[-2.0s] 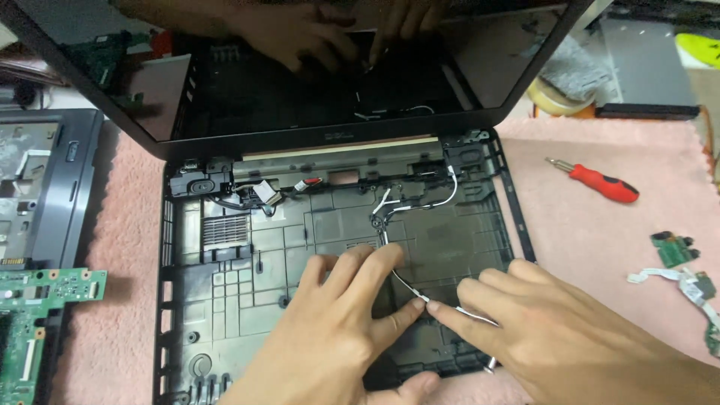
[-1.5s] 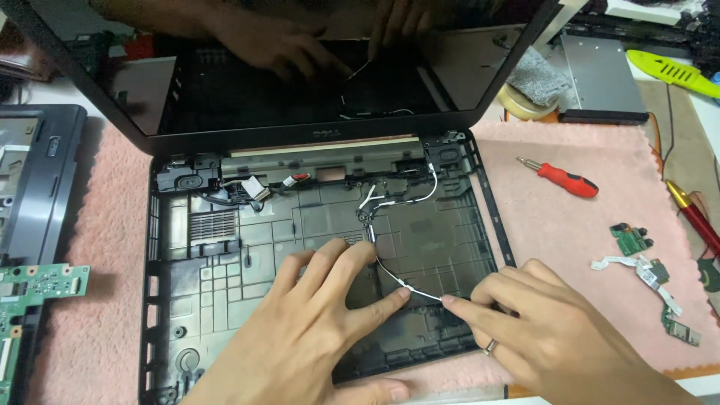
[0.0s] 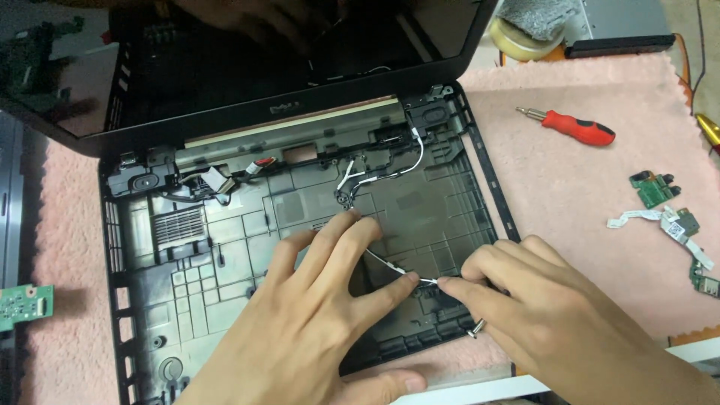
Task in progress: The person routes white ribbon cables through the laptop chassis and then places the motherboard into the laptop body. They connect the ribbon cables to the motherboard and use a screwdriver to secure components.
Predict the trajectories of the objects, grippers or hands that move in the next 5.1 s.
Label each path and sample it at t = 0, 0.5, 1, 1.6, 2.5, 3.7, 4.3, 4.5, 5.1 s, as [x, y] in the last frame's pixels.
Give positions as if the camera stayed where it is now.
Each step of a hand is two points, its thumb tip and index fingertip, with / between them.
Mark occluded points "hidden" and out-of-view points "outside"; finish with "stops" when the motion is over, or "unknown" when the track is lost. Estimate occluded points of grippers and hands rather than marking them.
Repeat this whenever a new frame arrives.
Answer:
green laptop motherboard with fan: [22, 306] [22, 306] [22, 306] [22, 306] [22, 306] [14, 328] [33, 297] [174, 251] [371, 203]
white antenna cable: [394, 267] [399, 263] [416, 153] stops
thin silver screwdriver: [477, 328] [465, 333] [561, 344] [564, 228] hidden hidden [581, 209] stops
left hand: [428, 382]/[415, 273] [422, 368]/[414, 273] [381, 399]/[367, 278] [307, 377]/[268, 390] outside outside outside outside [130, 382]/[24, 281]
right hand: [484, 307]/[442, 285] [462, 310]/[447, 288] [513, 327]/[503, 277] [571, 260]/[560, 233] [310, 295]/[292, 277] outside outside [190, 354]/[219, 272] [464, 238]/[460, 201]

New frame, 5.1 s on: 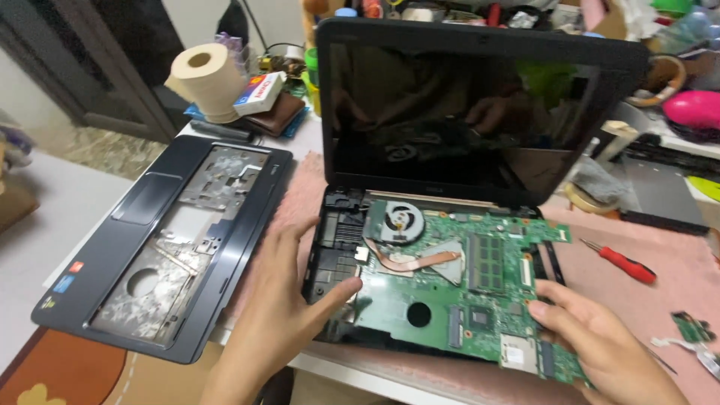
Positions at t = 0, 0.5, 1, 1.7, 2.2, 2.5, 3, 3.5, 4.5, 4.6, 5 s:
green laptop motherboard with fan: [448, 283] [472, 339] [459, 335] [456, 333] [433, 302] [428, 297] [427, 296] [413, 301] [392, 296] stops
display cable with wide white connector: hidden hidden [378, 221] [381, 204] [356, 199] [352, 200] [354, 199] [368, 198] [377, 209] stops
left hand: [355, 279]/[321, 221] [368, 223]/[395, 210] [366, 220]/[378, 219] [366, 203]/[364, 205] [346, 196]/[343, 198] [344, 200]/[340, 200] [345, 201]/[340, 199] [360, 194]/[360, 195] [369, 230]/[351, 202] stops
right hand: [532, 304]/[530, 287] [565, 338]/[565, 331] [554, 342]/[534, 332] [551, 340]/[540, 323] [504, 316]/[489, 307] [496, 317]/[482, 302] [490, 314]/[478, 294] [477, 311]/[476, 292] [459, 310]/[457, 266] [459, 314]/[459, 267] [464, 320]/[463, 271]

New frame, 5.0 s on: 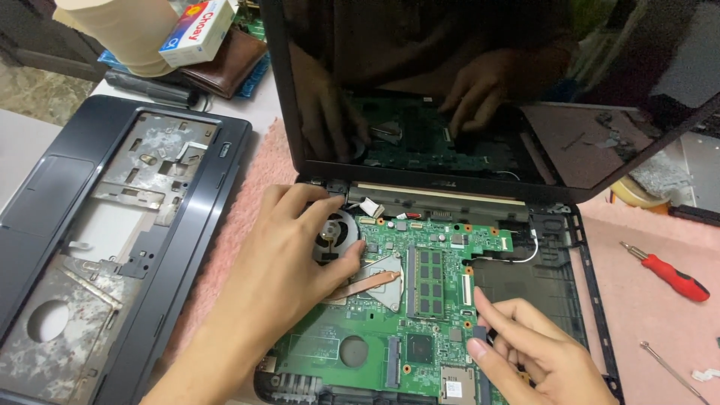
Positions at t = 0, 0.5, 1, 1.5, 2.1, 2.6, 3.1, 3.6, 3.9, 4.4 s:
green laptop motherboard with fan: [388, 301] [392, 307] [388, 312] [389, 311] [389, 281] [401, 276] [410, 279] [387, 277] [381, 277] [380, 275]
white antenna cable: [526, 258] [526, 258] [526, 258] [526, 258] [499, 354] [500, 356] [499, 354] outside [496, 347] outside
left hand: [362, 247]/[340, 200] [387, 261]/[412, 222] [408, 209]/[399, 217] [406, 215]/[406, 216] outside/[503, 321] outside/[492, 332] outside/[502, 332] [504, 387]/[497, 326] [500, 379]/[495, 322] [507, 385]/[496, 322]
right hand: [477, 349]/[477, 285] [479, 350]/[479, 285] [477, 353]/[475, 287] [478, 356]/[471, 289] outside/[527, 365] [548, 398]/[528, 372] [512, 358]/[486, 369] [494, 374]/[530, 387] [485, 370]/[509, 373] [491, 376]/[517, 368]

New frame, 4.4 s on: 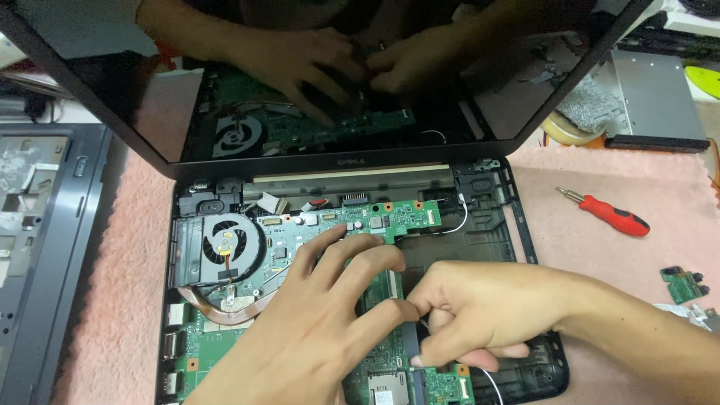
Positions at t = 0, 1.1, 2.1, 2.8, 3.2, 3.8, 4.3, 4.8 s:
green laptop motherboard with fan: [279, 281] [268, 290] [264, 281] [266, 277] [308, 313] [289, 309] [275, 315] [278, 313]
white antenna cable: [489, 380] [424, 318] [425, 328] stops
red-wired cable with small white plug: [312, 205] [312, 205] [312, 205] [312, 205] [312, 205] [305, 204] [292, 205] [286, 208]
left hand: [417, 389]/[409, 312] outside/[393, 318] outside/[404, 315] outside/[389, 314] [295, 348]/[268, 327] [254, 278]/[223, 211] [249, 271]/[222, 205] [251, 274]/[222, 222]
right hand: [423, 362]/[448, 349] [435, 341]/[425, 350] [442, 309]/[429, 297] [428, 266]/[418, 250] [418, 238]/[400, 228] [312, 207]/[301, 196] [294, 204]/[292, 194] [283, 205]/[284, 196]

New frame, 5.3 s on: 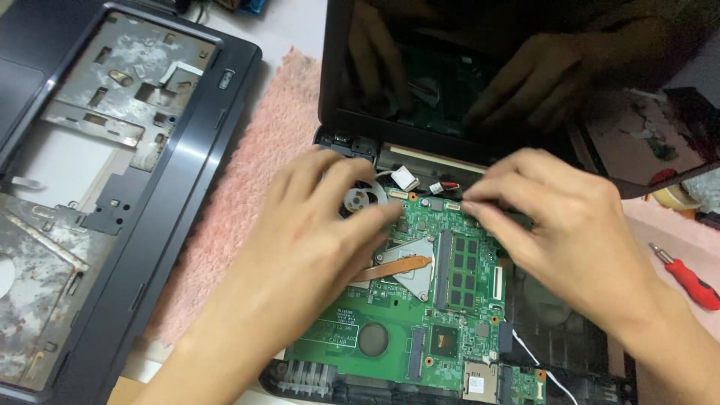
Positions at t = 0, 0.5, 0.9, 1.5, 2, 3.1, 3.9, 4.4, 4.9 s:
green laptop motherboard with fan: [411, 290] [422, 277] [422, 286] [417, 290] [421, 294] [406, 265] [396, 270] [393, 275] [389, 274]
red-wired cable with small white plug: [441, 187] [441, 187] [441, 186] [433, 195] [455, 191] [443, 198] [440, 200] stops
left hand: [387, 244]/[393, 204] [440, 282]/[419, 214] [451, 309]/[423, 212] [445, 307]/[423, 207] [401, 321]/[378, 231] [491, 343]/[456, 268] [480, 343]/[451, 267] [483, 352]/[451, 267] [474, 360]/[453, 277]
right hand: [466, 205]/[469, 196] [462, 214]/[463, 207] [450, 196]/[444, 171] [436, 190]/[443, 190] [558, 279]/[557, 273] [457, 206]/[458, 211] [455, 206]/[456, 210] [455, 208]/[464, 215] [433, 182]/[431, 173]

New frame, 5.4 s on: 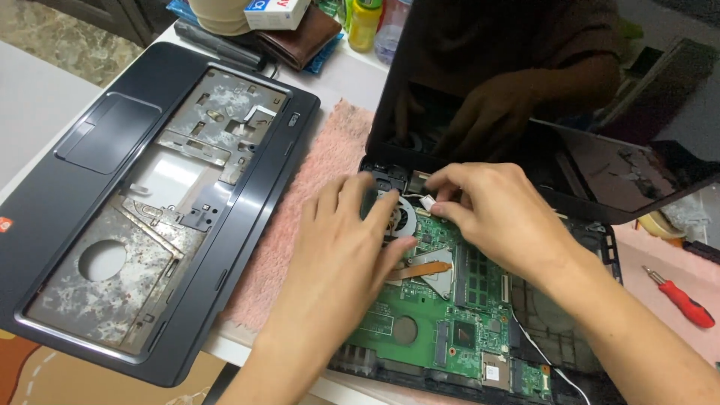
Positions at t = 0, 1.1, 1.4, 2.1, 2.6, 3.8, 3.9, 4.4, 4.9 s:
green laptop motherboard with fan: [433, 287] [435, 287] [435, 289] [439, 291] [440, 286] [459, 288] [457, 284] [473, 288] [473, 288]
left hand: [413, 243]/[393, 204] [423, 247]/[409, 189] [423, 246]/[407, 191] [423, 247]/[411, 191] [424, 249]/[422, 208] [412, 251]/[427, 200] [408, 249]/[420, 201] [431, 282]/[436, 234] [555, 403]/[528, 378]
right hand: [432, 208]/[430, 197] [426, 214]/[422, 190] [424, 215]/[421, 182] [428, 218]/[428, 195] [428, 209]/[439, 209] [480, 223]/[481, 241] [532, 240]/[516, 241] [628, 329]/[607, 313] outside/[586, 395]

